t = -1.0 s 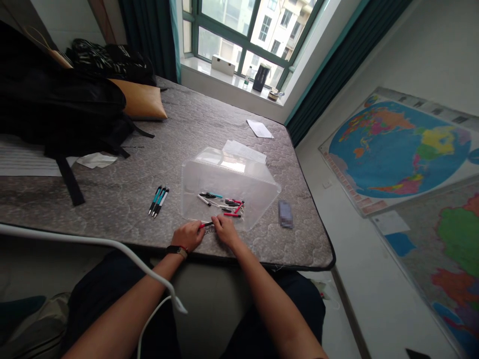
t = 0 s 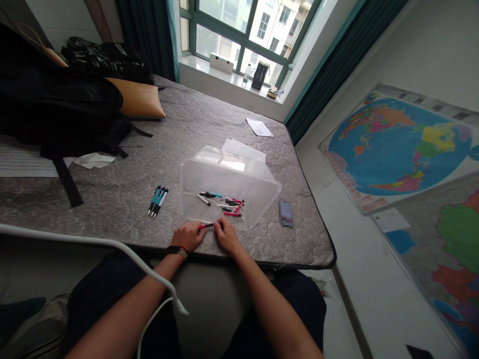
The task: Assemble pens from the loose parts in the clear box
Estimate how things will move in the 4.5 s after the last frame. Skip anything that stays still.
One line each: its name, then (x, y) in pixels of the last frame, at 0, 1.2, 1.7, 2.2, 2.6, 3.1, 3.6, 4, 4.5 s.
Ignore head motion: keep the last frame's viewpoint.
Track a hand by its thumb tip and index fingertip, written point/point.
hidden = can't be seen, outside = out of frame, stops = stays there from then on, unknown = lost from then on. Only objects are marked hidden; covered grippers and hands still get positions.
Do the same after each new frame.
red pen with black grip: (207, 225) (207, 227) (209, 227) (209, 227) (208, 226) (191, 240) (158, 210) (166, 209) (164, 211)
left hand: (203, 229)/(200, 232) (205, 229)/(201, 232) (204, 229)/(201, 231) (204, 228)/(201, 231) (207, 228)/(200, 230) (185, 237)/(190, 235) (157, 205)/(163, 207) (164, 206)/(167, 207) (163, 204)/(168, 206)
right hand: (215, 223)/(215, 228) (218, 222)/(220, 232) (218, 220)/(219, 231) (218, 221)/(220, 233) (220, 226)/(220, 234) (226, 230)/(229, 239) stops

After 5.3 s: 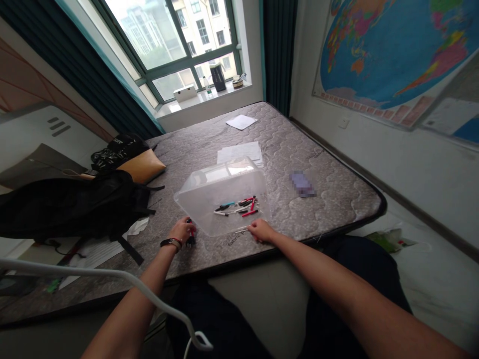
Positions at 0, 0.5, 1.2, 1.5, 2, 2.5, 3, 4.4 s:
red pen barrel: (250, 213) (250, 213) (250, 213) (250, 213) (232, 218) (223, 244) (219, 238) hidden
right hand: (249, 229)/(254, 235) (249, 229)/(254, 235) (248, 229)/(253, 236) (249, 228)/(252, 235) (249, 228)/(253, 234) (249, 229)/(253, 235) (249, 229)/(253, 236) (242, 218)/(238, 215)

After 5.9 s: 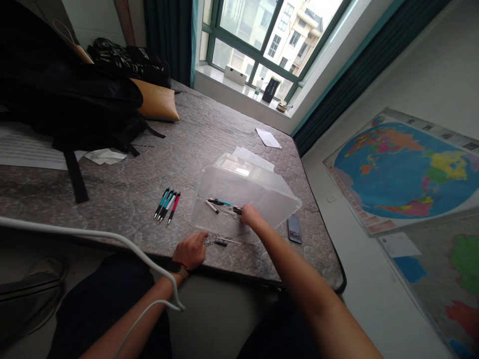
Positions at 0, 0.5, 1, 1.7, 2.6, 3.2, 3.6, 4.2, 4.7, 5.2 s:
red pen barrel: hidden hidden hidden hidden hidden (203, 239) (193, 231) (200, 239) stops
left hand: (201, 244)/(206, 237) (201, 243)/(206, 237) (201, 244)/(206, 240) (202, 243)/(207, 240) (201, 243)/(207, 234) (203, 239)/(203, 239) (193, 235)/(199, 233) (201, 241)/(205, 237) stops

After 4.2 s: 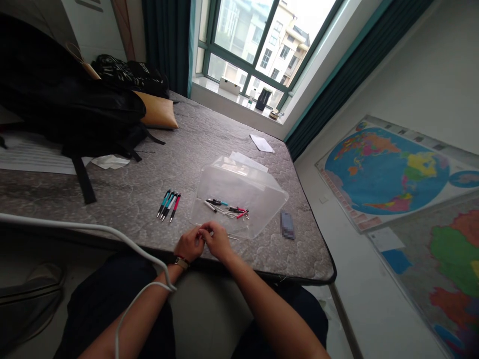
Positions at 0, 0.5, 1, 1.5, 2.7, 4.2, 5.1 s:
right hand: (203, 229)/(201, 230) (203, 234)/(202, 231) (246, 219)/(242, 220) (242, 222)/(240, 218) (232, 239)/(229, 241) (238, 210)/(235, 207) (231, 232)/(232, 226)

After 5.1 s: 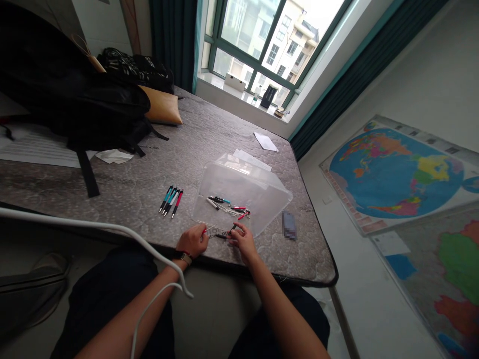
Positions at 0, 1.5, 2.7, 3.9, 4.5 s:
black pen grip section: hidden (225, 217) (216, 213) hidden (208, 221)
right hand: (232, 230)/(234, 224) (236, 214)/(233, 214) (218, 215)/(217, 215) (218, 226)/(217, 221) (211, 228)/(208, 219)

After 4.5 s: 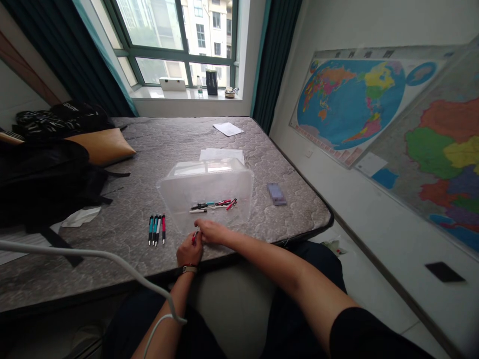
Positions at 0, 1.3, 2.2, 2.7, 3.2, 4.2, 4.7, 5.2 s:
black pen grip section: (197, 230) (195, 233) (203, 226) (207, 222) (208, 222) (202, 229) (198, 233) (200, 233)
right hand: (201, 235)/(195, 228) (198, 232)/(194, 232) (206, 229)/(203, 226) (212, 221)/(207, 222) (212, 220)/(207, 221) (208, 225)/(201, 229) (202, 231)/(199, 230) (195, 229)/(204, 232)

